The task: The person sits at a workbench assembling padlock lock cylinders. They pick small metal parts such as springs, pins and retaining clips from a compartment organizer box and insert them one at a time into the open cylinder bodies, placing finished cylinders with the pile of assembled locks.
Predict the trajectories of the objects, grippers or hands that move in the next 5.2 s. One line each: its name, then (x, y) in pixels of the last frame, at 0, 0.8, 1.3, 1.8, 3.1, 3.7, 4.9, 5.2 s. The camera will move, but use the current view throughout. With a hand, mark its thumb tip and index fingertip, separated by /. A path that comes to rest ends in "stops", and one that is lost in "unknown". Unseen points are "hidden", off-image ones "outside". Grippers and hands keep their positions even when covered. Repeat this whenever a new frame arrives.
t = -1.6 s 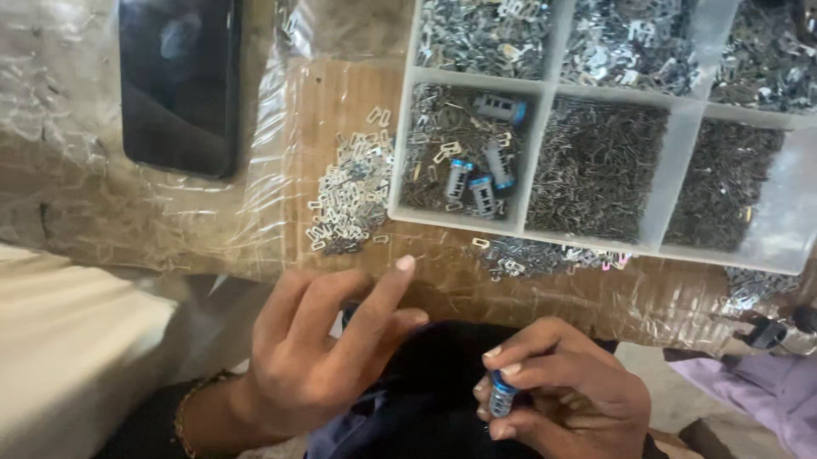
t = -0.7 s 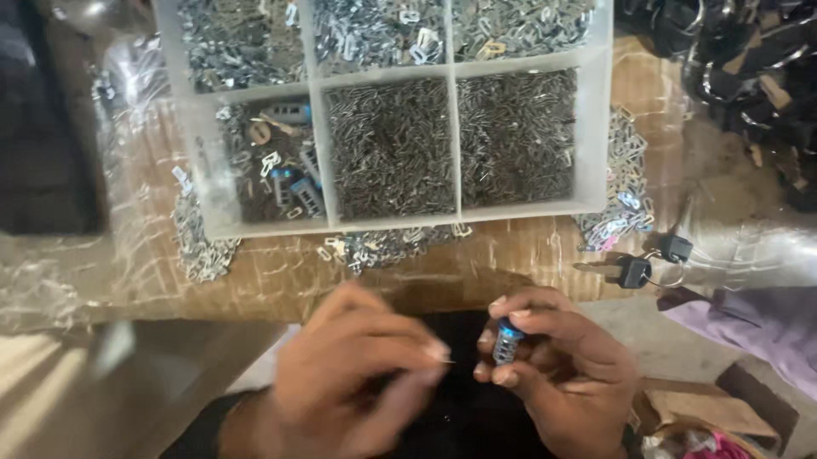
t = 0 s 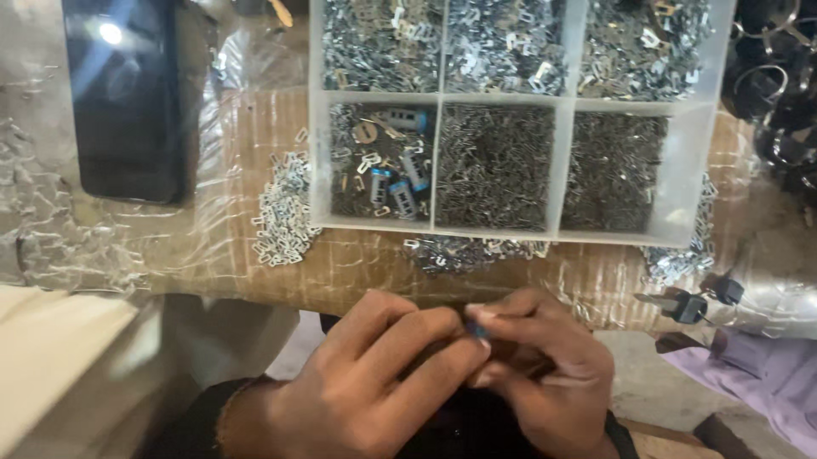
grey lock cylinder with blue cap: (477, 335) (627, 380) (646, 400) (556, 366) (631, 395) (550, 366) (509, 398) (500, 392)
left hand: (449, 371)/(461, 352) (584, 320)/(629, 262) (560, 345)/(579, 299) (540, 369)/(560, 368) (574, 342)/(589, 276) (508, 374)/(532, 361) (454, 430)/(453, 411) (410, 439)/(409, 420)
right hand: (471, 375)/(480, 332) (612, 410)/(643, 370) (631, 422)/(662, 382) (551, 390)/(572, 345) (614, 422)/(653, 385) (548, 394)/(567, 347) (504, 422)/(513, 380) (495, 421)/(503, 374)

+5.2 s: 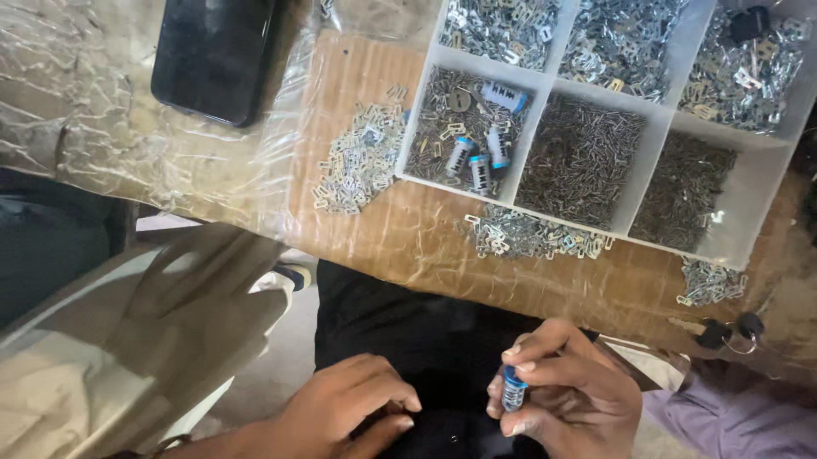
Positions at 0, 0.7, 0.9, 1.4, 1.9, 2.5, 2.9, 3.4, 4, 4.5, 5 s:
grey lock cylinder with blue cap: (513, 389) (556, 393) (555, 376) (513, 379) (663, 447) (603, 396) (586, 390) (723, 432) (562, 300) hidden hidden
pair of black-headed keys on a ring: (733, 333) (733, 333) (733, 333) (733, 333) (733, 333) (733, 333) (733, 333) (736, 334) (514, 289) (458, 412) hidden
left hand: (406, 423)/(410, 404) (476, 318)/(498, 283) (471, 331)/(485, 316) (514, 392)/(540, 384) (630, 351)/(666, 302) (582, 392)/(624, 383) (608, 418)/(650, 404) (696, 406)/(726, 379) (532, 321)/(545, 291) (513, 417)/(567, 403) (328, 292)/(336, 281)
right hand: (501, 416)/(521, 371) (545, 416)/(572, 375) (543, 403)/(570, 361) (520, 398)/(528, 363) outside/(679, 429) (590, 421)/(623, 382) (571, 412)/(600, 377) (725, 447)/(722, 406) (566, 316)/(565, 283) (542, 365)/(533, 315) (526, 203)/(525, 157)

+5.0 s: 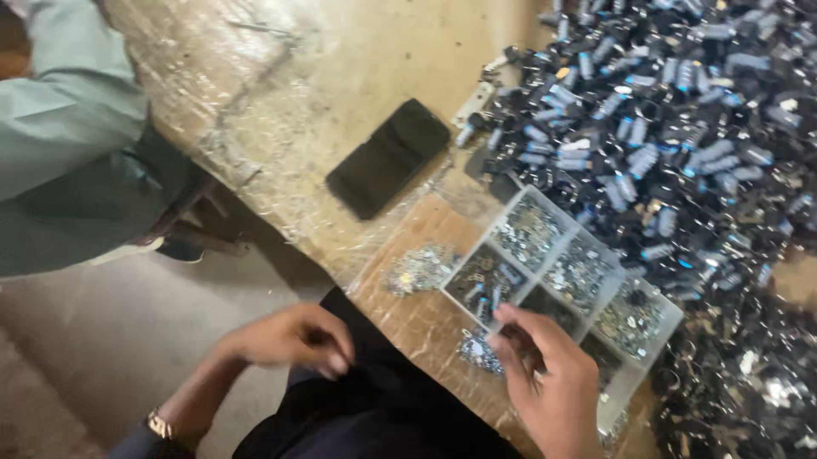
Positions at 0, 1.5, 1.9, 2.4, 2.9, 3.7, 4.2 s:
grey lock cylinder with blue cap: (483, 306) (572, 331) (582, 386) (584, 387) (580, 360) (553, 375) (571, 362)
left hand: (351, 343)/(357, 338) (265, 230)/(264, 171) (297, 198)/(265, 146) (298, 192)/(259, 141) (293, 188)/(269, 140) (267, 187)/(273, 148) (273, 190)/(272, 150)
right hand: (501, 344)/(510, 316) (593, 333)/(601, 323) (590, 400)/(615, 372) (587, 394)/(605, 377) (582, 368)/(597, 350) (554, 381)/(558, 359) (573, 370)/(579, 349)

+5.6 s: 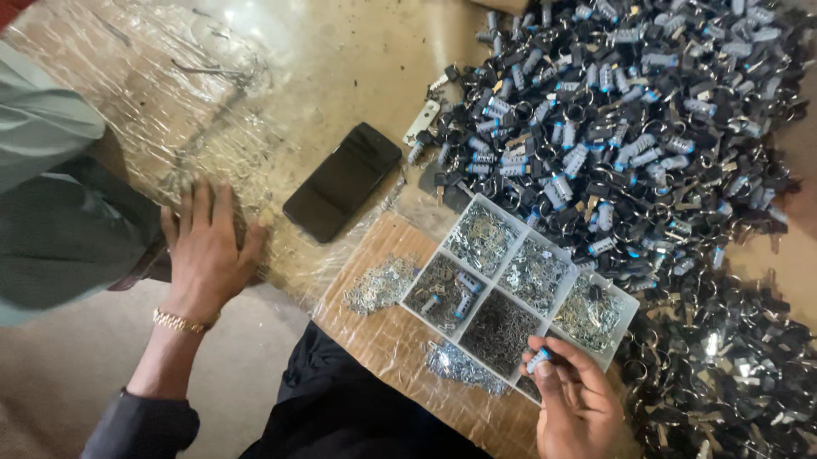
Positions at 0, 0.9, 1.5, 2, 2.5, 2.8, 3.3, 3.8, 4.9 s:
grey lock cylinder with blue cap: (539, 360) (540, 356) (534, 363) (541, 357) (544, 360) (550, 360) (556, 356) (549, 360) (528, 361)
left hand: (262, 221)/(222, 176) (506, 343)/(515, 328) (509, 349)/(523, 333) (492, 343)/(491, 336) (515, 347)/(520, 333) (427, 307)/(427, 270) (259, 254)/(214, 202) (411, 330)/(428, 308) (517, 351)/(527, 340)
right hand: (544, 367)/(553, 344) (531, 369)/(558, 343) (523, 372)/(550, 351) (528, 371)/(559, 347) (531, 372)/(563, 349) (537, 371)/(565, 345) (545, 369)/(569, 344) (537, 374)/(570, 345) (519, 373)/(544, 354)

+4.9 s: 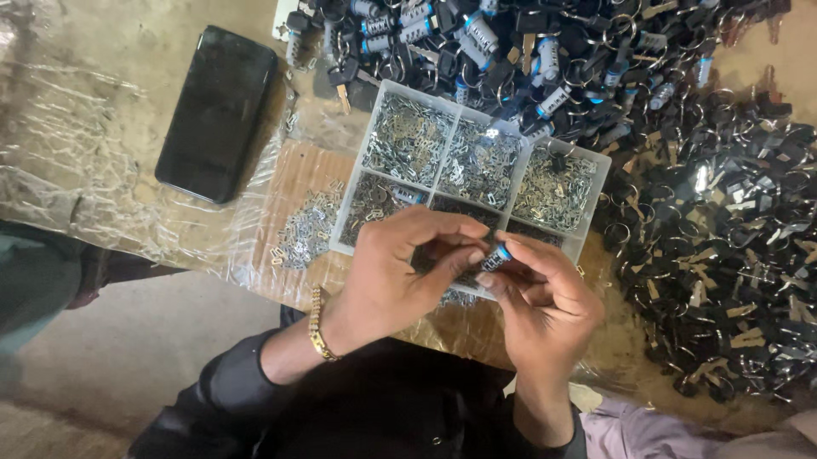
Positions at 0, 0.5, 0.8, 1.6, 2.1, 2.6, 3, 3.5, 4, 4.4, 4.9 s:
left hand: (475, 254)/(482, 239) (480, 268)/(474, 251) (453, 243)/(468, 231) (493, 252)/(481, 239) (480, 250)/(479, 233) (487, 260)/(480, 242) (472, 245)/(478, 225) (486, 257)/(477, 249) (483, 259)/(480, 246) (464, 251)/(470, 234) (487, 254)/(478, 243)
right hand: (489, 272)/(510, 245) (491, 274)/(508, 252) (496, 267)/(524, 234) (491, 272)/(514, 247) (493, 272)/(518, 241) (491, 278)/(509, 245) (497, 273)/(522, 238) (493, 277)/(514, 257) (492, 277)/(511, 250) (495, 271)/(526, 236) (489, 278)/(516, 260)

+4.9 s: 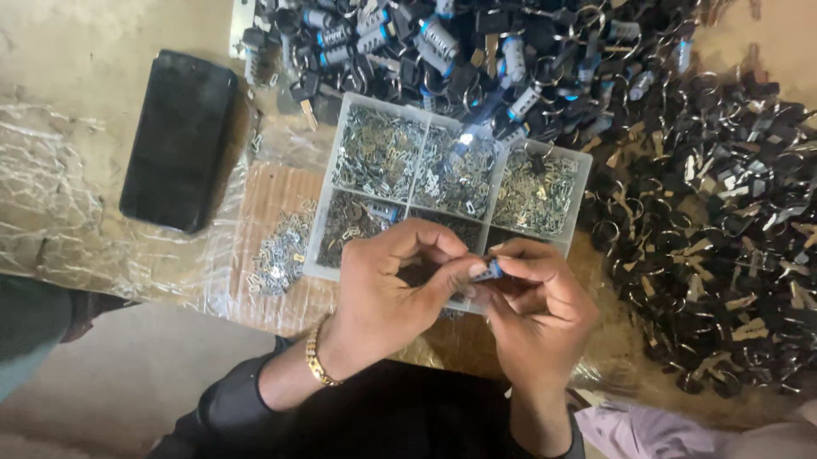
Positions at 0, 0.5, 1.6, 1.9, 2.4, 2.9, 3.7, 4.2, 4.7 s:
grey lock cylinder with blue cap: (488, 270) (486, 268) (525, 372) (547, 389) (658, 427) (599, 411) (447, 401) (447, 394) (390, 399)
left hand: (470, 264)/(459, 252) (447, 266)/(441, 247) (717, 248)/(727, 237) (628, 341)/(715, 342) (531, 384)/(559, 373) (288, 335)/(284, 334) (344, 368)/(352, 349) (425, 397)/(429, 388) (364, 418)/(354, 398)
right hand: (477, 285)/(502, 265) (476, 281)/(502, 261) (513, 375)/(542, 351) (534, 404)/(570, 384) (632, 433)/(682, 427) (581, 422)/(620, 406) (438, 419)/(458, 382) (439, 413)/(460, 379) (390, 419)/(390, 384)

